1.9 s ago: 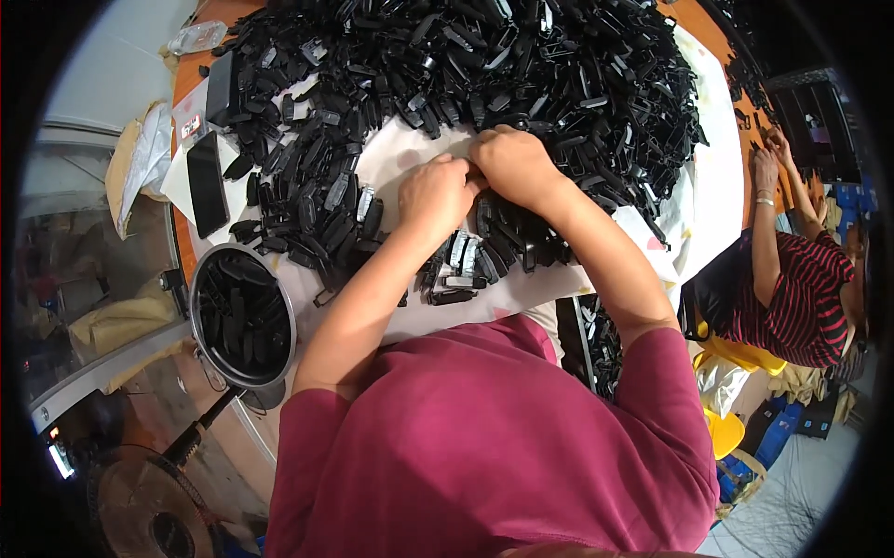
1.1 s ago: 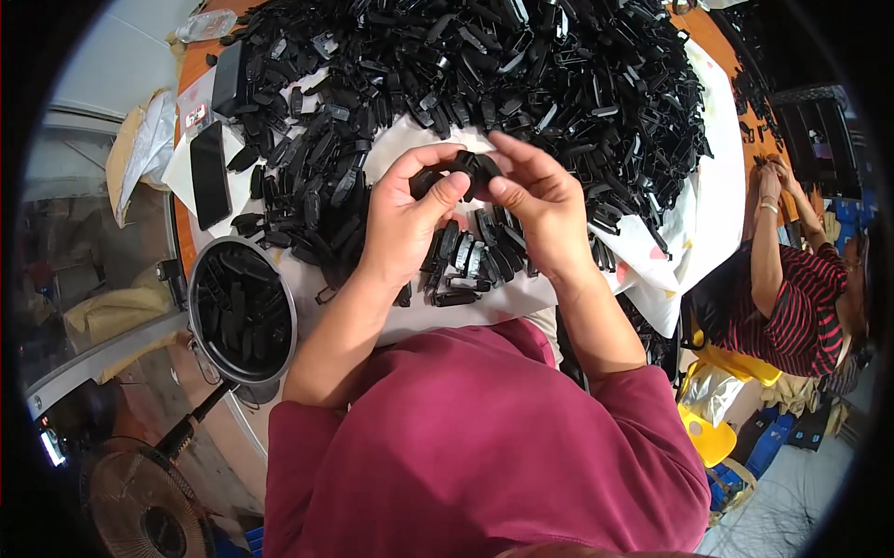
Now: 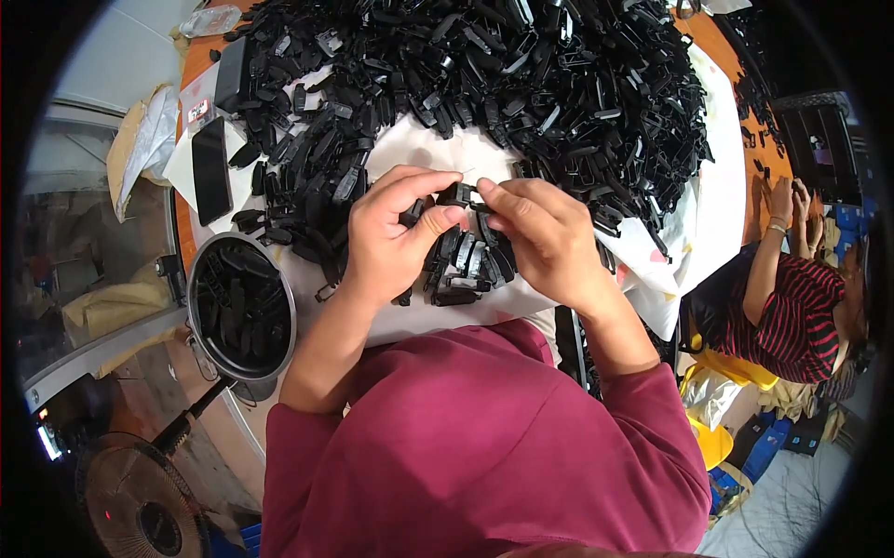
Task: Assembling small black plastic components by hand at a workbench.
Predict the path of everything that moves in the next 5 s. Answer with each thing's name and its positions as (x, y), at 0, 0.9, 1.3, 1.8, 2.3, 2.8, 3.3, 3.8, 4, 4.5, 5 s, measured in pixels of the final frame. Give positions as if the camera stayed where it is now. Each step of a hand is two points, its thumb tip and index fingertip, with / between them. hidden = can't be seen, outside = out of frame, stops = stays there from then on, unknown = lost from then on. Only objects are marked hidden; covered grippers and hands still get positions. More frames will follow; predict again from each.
black plastic shell: hidden (454, 233) (463, 214) (452, 181) (449, 181) (451, 176) (220, 283) hidden hidden hidden hidden
black plastic frame piece: hidden hidden (499, 175) (472, 162) (478, 181) (468, 178) hidden hidden hidden hidden hidden
black plastic shell: hidden hidden hidden hidden hidden hidden (369, 200) (376, 200) (404, 203) (446, 203) (450, 198)
black plastic frame piece: hidden hidden hidden hidden hidden hidden hidden (491, 164) (484, 187) (475, 198) (465, 202)
left hand: (461, 205)/(452, 168) (445, 239)/(438, 226) (452, 231)/(443, 220) (462, 204)/(450, 166) (462, 205)/(443, 168) (462, 196)/(462, 168) (234, 270)/(217, 258) (387, 225)/(376, 216) (407, 219)/(396, 211) (446, 226)/(448, 181) (458, 215)/(455, 180)
right hand: (501, 216)/(486, 186) (526, 147)/(539, 131) (499, 184)/(499, 157) (477, 176)/(478, 149) (489, 202)/(488, 171) (481, 211)/(485, 179) (522, 132)/(527, 114) (492, 170)/(488, 142) (491, 196)/(487, 165) (489, 217)/(488, 176) (485, 220)/(473, 190)

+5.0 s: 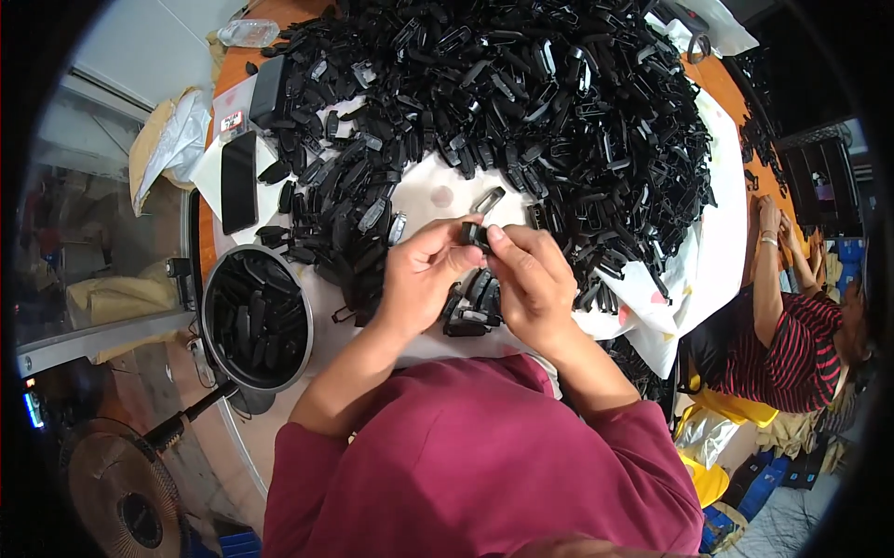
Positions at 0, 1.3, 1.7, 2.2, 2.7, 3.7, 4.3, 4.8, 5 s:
black plastic shell: (397, 227) hidden (416, 221) (451, 218) (471, 218) (461, 242) hidden hidden hidden
black plastic frame piece: hidden (474, 228) (476, 213) (476, 221) (493, 216) (473, 250) hidden hidden hidden
black plastic frame piece: (487, 201) (487, 201) (487, 201) (487, 201) (487, 201) (487, 201) (487, 201) (475, 201) (473, 216)
left hand: (478, 250)/(477, 219) (467, 236)/(455, 234) (417, 236)/(403, 233) (453, 234)/(454, 201) (482, 240)/(472, 205) (435, 232)/(460, 222) (384, 221)/(379, 221) (424, 234)/(423, 217) (451, 232)/(442, 206)
right hand: (501, 257)/(493, 228) (474, 239)/(464, 217) (483, 224)/(474, 214) (490, 225)/(490, 218) (507, 229)/(501, 203) (469, 268)/(472, 254) (504, 201)/(500, 193) (465, 209)/(473, 193) (466, 222)/(463, 203)

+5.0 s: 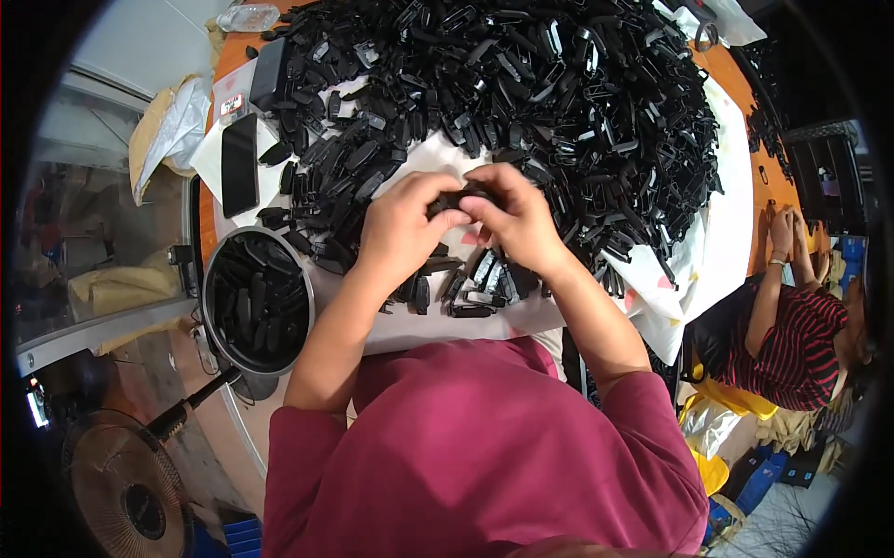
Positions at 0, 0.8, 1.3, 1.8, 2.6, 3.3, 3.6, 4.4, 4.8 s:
black plastic frame piece: (478, 193) (504, 196) (493, 220) (483, 228) hidden hidden hidden hidden hidden
black plastic shell: (444, 204) (467, 202) (473, 223) (478, 217) hidden hidden hidden hidden hidden
black plastic shell: hidden hidden hidden hidden hidden (450, 200) (465, 209) (467, 225) (386, 237)
black plastic frame piece: hidden hidden hidden hidden hidden (526, 176) (494, 208) (479, 233) hidden
left hand: (454, 211)/(445, 185) (472, 219)/(468, 187) (482, 243)/(481, 201) (456, 219)/(470, 199) (361, 204)/(350, 196) (460, 215)/(460, 187) (469, 227)/(466, 194) (449, 233)/(456, 210) (376, 211)/(393, 211)
right hand: (469, 201)/(466, 181) (524, 197)/(510, 166) (507, 212)/(511, 218) (486, 237)/(493, 206) (566, 139)/(563, 137) (529, 175)/(523, 141) (515, 200)/(504, 189) (468, 243)/(482, 213) (515, 187)/(518, 161)

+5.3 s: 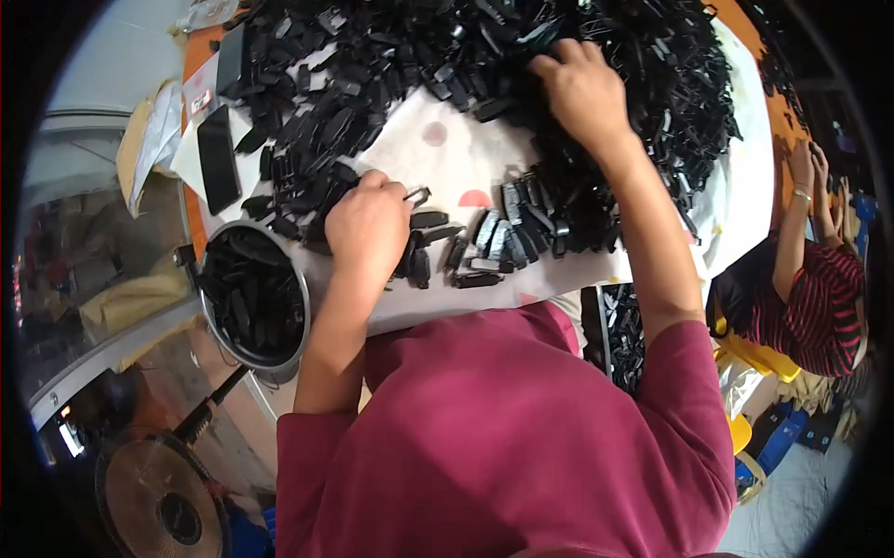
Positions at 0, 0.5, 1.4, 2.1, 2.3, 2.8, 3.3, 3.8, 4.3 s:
black plastic shell: hidden (449, 193) (442, 166) (468, 177) (388, 166) hidden hidden hidden hidden
black plastic frame piece: hidden (512, 107) (469, 163) (479, 187) hidden hidden hidden hidden hidden
black plastic shell: hidden (475, 119) (475, 119) (475, 119) (475, 119) (480, 118) (472, 146) (457, 149) (461, 155)
black plastic frame piece: hidden hidden hidden hidden hidden hidden (485, 121) (490, 143) (488, 151)
black plastic frame piece: (416, 197) (391, 159) stops
left hand: (404, 204)/(398, 198) (450, 219)/(435, 202) (458, 189)/(436, 152) (437, 177)/(448, 150) (358, 146)/(367, 141) (474, 125)/(460, 115) (466, 155)/(451, 111) (474, 175)/(456, 133) (474, 171)/(470, 133)
right hand: (555, 78)/(541, 65) (520, 109)/(505, 89) (485, 180)/(468, 144) (469, 203)/(468, 173) (514, 102)/(538, 88) (555, 84)/(548, 66) (496, 139)/(487, 109) (508, 166)/(496, 124) (499, 181)/(488, 147)

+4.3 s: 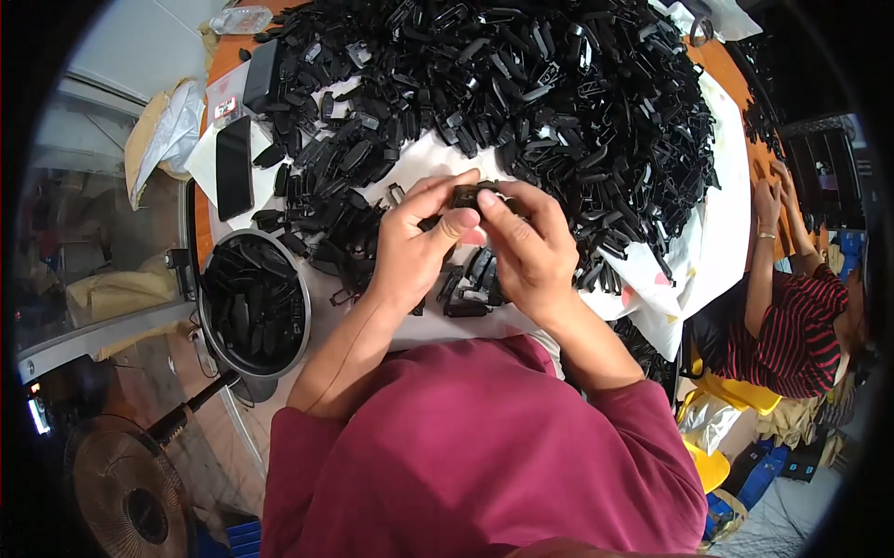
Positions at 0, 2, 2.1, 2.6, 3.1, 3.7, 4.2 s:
black plastic shell: hidden (487, 220) (486, 217) (449, 220) hidden hidden hidden
black plastic shell: hidden hidden hidden hidden (364, 147) (478, 174) (472, 171)
black plastic frame piece: hidden hidden hidden hidden (512, 156) (502, 168) (508, 175)
left hand: (475, 210)/(473, 178) (482, 238)/(485, 201) (492, 241)/(487, 199) (420, 201)/(432, 195) (367, 159)/(350, 150) (477, 200)/(468, 179) (478, 194)/(460, 169)
right hand: (494, 221)/(488, 191) (518, 215)/(515, 213) (508, 218)/(504, 218) (482, 232)/(487, 214) (522, 160)/(525, 139) (503, 178)/(504, 149) (513, 192)/(515, 155)

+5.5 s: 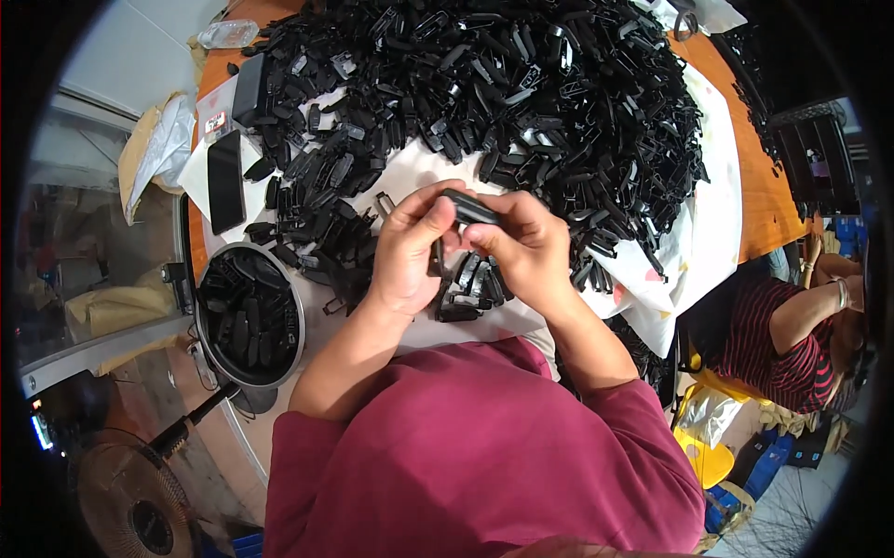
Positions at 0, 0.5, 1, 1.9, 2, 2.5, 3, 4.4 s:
black plastic shell: hidden hidden hidden (422, 200) (425, 202) (441, 214) (459, 203) hidden
black plastic frame piece: hidden hidden (415, 196) (457, 202) (458, 204) (467, 208) (474, 209) hidden
black plastic frame piece: (384, 206) (384, 206) (384, 206) (384, 206) (384, 206) (384, 206) (384, 206) (399, 192)
left hand: (441, 199)/(458, 183) (362, 172)/(352, 162) (348, 198)/(344, 196) (426, 216)/(431, 188) (431, 218)/(432, 189) (447, 231)/(445, 189) (440, 210)/(444, 183) (361, 194)/(356, 199)
right hand: (469, 228)/(474, 203) (542, 154)/(548, 148) (487, 176)/(485, 163) (461, 206)/(456, 189) (462, 209)/(456, 191) (487, 189)/(477, 186) (460, 213)/(463, 195) (398, 204)/(406, 183)

